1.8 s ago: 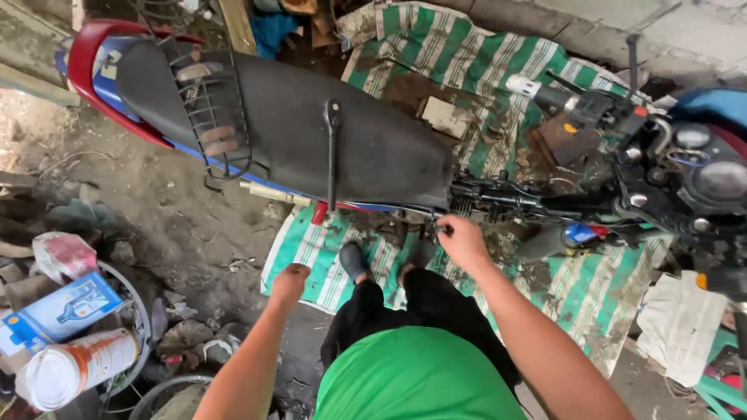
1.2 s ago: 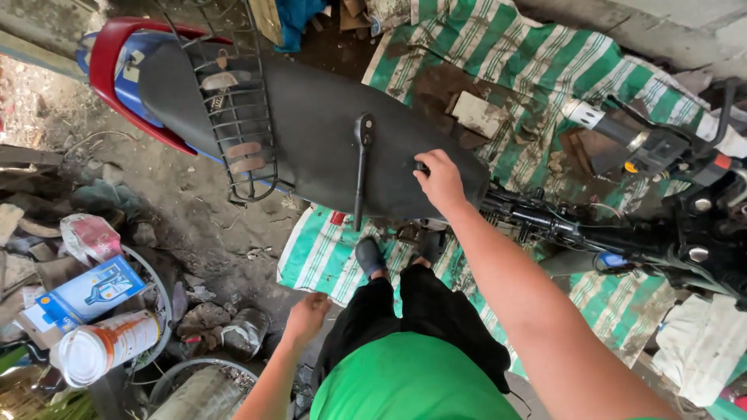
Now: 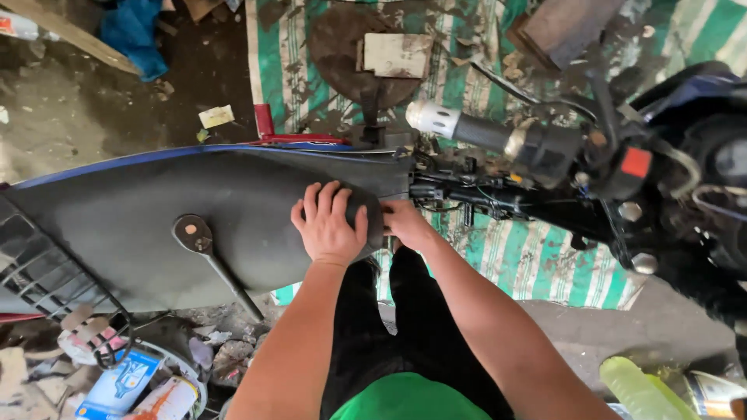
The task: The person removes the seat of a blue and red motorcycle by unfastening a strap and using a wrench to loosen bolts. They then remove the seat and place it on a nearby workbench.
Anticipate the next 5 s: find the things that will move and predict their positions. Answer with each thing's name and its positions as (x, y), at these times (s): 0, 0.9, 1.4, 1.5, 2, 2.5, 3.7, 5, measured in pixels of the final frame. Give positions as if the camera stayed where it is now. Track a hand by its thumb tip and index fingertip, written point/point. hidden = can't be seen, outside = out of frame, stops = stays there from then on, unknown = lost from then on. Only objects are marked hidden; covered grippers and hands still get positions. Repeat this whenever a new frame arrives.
right hand: (368, 215)/(364, 203) (371, 213)/(364, 208) (376, 210)/(370, 208) (375, 209)/(367, 207) (385, 206)/(387, 211) (382, 221)/(385, 219) (373, 211)/(377, 206) (385, 213)/(381, 205)

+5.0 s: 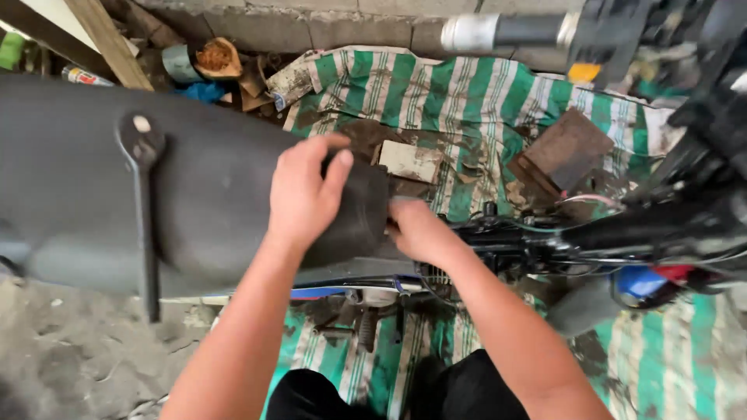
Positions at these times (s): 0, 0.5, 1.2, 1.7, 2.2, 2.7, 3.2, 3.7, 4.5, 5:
small black wrench socket: hidden (392, 227) (387, 221) (383, 211) (386, 213) (388, 216) (387, 213) (383, 216) hidden hidden
left hand: (345, 153)/(348, 145) (350, 170)/(349, 167) (353, 175)/(348, 165) (360, 176)/(351, 171) (361, 175)/(352, 172) (359, 175)/(352, 171) (335, 232)/(340, 225) (391, 220)/(383, 206) (390, 208)/(390, 216) (385, 210)/(391, 231)
right hand: (381, 227)/(378, 221) (390, 232)/(377, 227) (380, 231)/(379, 207) (391, 214)/(378, 203) (378, 222)/(381, 203) (379, 227)/(384, 208) (382, 224)/(383, 202) (388, 222)/(384, 207) (386, 203)/(383, 201) (387, 196)/(381, 213)

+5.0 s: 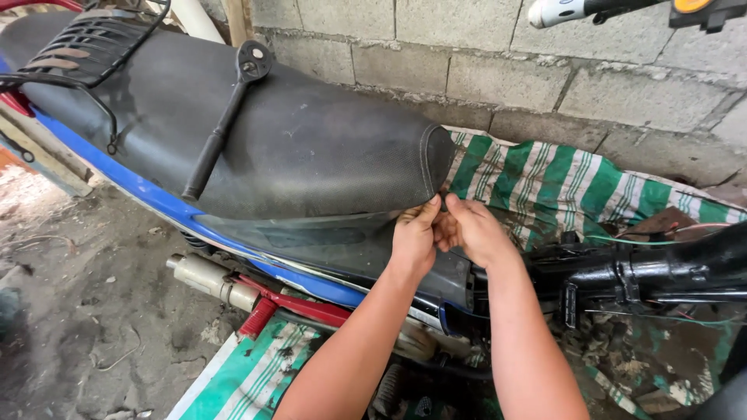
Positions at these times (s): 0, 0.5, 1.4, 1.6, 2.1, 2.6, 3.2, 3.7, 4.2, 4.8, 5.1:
left hand: (444, 188)/(447, 217) (435, 186)/(442, 197) (438, 204)/(445, 215) (447, 191)/(443, 207) (443, 194)/(438, 211) (435, 198)/(440, 214) (439, 187)/(443, 207) (435, 185)/(438, 207) (445, 190)/(440, 204) (445, 189)/(440, 206) (435, 196)/(438, 211)
right hand: (448, 195)/(438, 217) (450, 205)/(441, 210) (447, 198)/(441, 217) (441, 218)/(449, 205) (440, 212)/(443, 202) (448, 196)/(438, 213) (446, 200)/(440, 213) (460, 198)/(441, 205) (441, 217)/(450, 197) (441, 213)/(445, 198) (449, 198)/(438, 212)

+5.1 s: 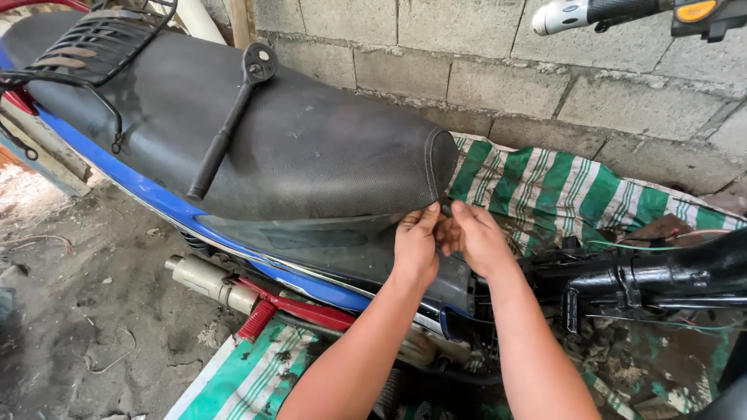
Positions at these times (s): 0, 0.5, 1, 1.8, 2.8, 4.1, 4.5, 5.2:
right hand: (452, 204)/(441, 217) (456, 210)/(447, 220) (442, 221)/(446, 206) (449, 206)/(441, 206) (445, 223)/(454, 202) stops

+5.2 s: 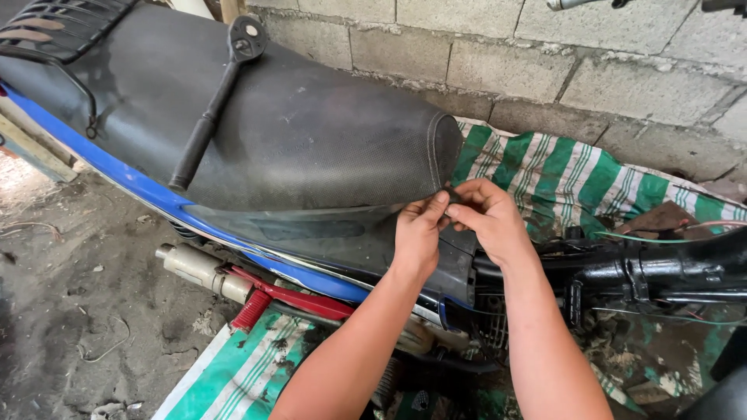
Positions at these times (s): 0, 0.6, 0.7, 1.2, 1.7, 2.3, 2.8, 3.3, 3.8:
small black wrench socket: (454, 198) (453, 198) (453, 199) (454, 200) (451, 197) (447, 197) (457, 219) (489, 213) (493, 232)
small rusty bolt: hidden hidden hidden hidden hidden hidden (444, 209) (427, 223) (438, 231)
left hand: (447, 190)/(451, 199) (447, 195)/(447, 207) (445, 194)/(444, 204) (448, 190)/(447, 202) (446, 194)/(445, 205) (437, 191)/(441, 203) (437, 205)/(444, 195) (421, 226)/(440, 218) (435, 234)/(454, 222)
right hand: (449, 207)/(454, 190) (445, 210)/(457, 195) (445, 211)/(457, 194) (444, 210)/(457, 192) (448, 203)/(450, 194) (450, 202)/(453, 195) (460, 226)/(454, 215) (490, 215)/(474, 197) (450, 247)/(449, 223)

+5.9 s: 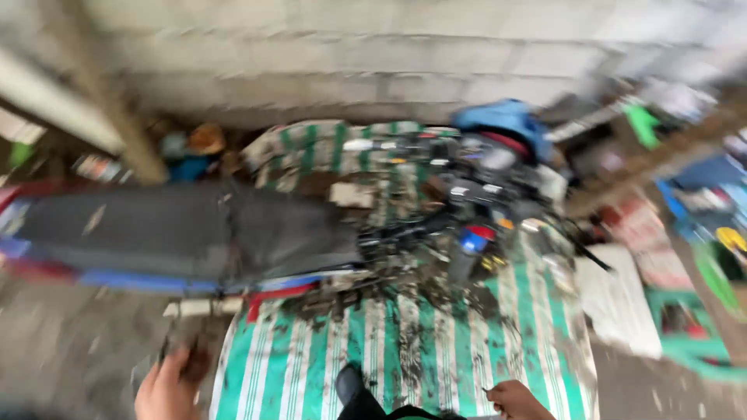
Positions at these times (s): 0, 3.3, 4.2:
black metal wire luggage rack: (184, 364) outside outside
left hand: (206, 364)/(186, 347) outside outside

